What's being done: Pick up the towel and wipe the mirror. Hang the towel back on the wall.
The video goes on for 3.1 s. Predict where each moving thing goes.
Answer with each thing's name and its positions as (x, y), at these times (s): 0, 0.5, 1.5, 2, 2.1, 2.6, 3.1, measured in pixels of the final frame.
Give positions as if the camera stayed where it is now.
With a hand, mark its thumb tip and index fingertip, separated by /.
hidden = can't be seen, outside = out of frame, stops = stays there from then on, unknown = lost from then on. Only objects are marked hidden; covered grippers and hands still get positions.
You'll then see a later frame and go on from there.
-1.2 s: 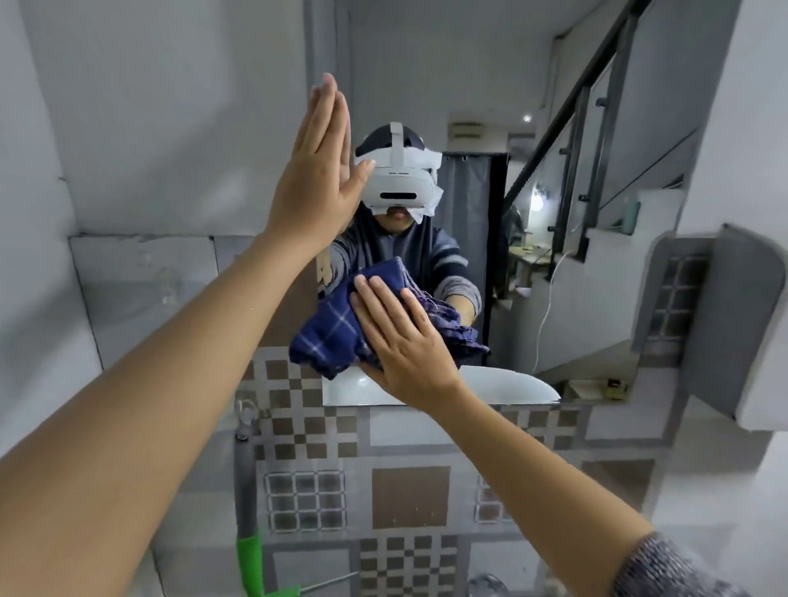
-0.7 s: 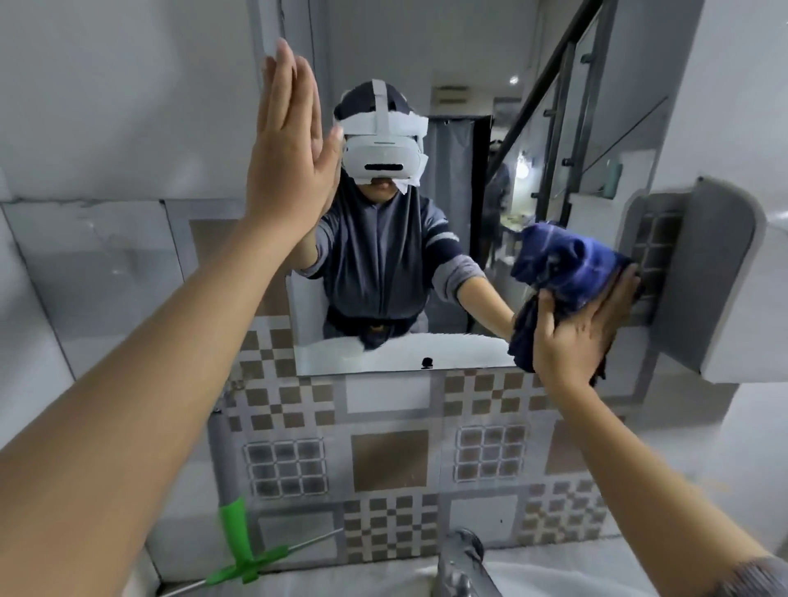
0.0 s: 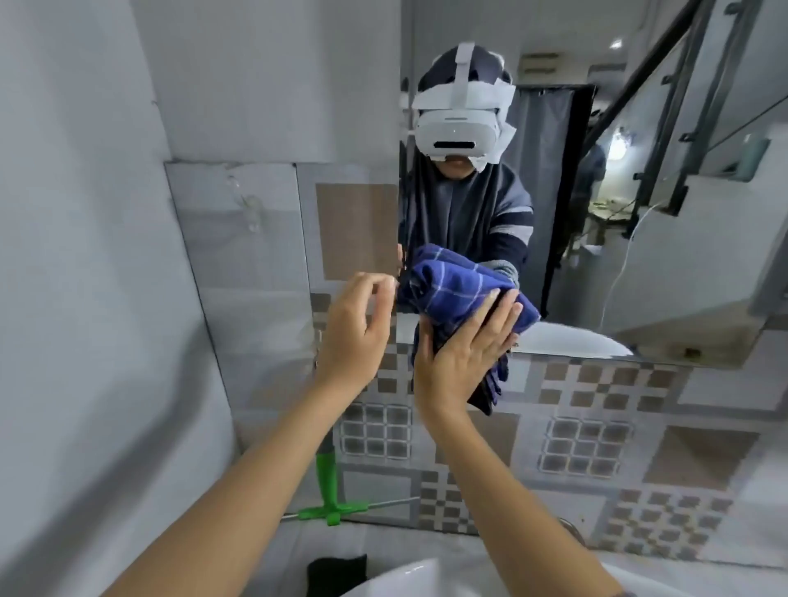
blue plaid towel: (462, 308) (419, 315) (264, 426) (272, 360) (254, 304) (244, 243) (236, 248)
left hand: (392, 278)/(401, 277) (371, 285)/(365, 278) (257, 347)/(275, 343) (230, 326)/(231, 304) (201, 247)/(207, 229) (195, 190)/(212, 172) (223, 218)/(222, 194)
right hand: (429, 309)/(496, 290) (387, 330)/(438, 286) (291, 337)/(295, 333) (286, 259)/(285, 257) (278, 208)/(279, 205) (271, 175)/(271, 178) (225, 199)/(248, 176)

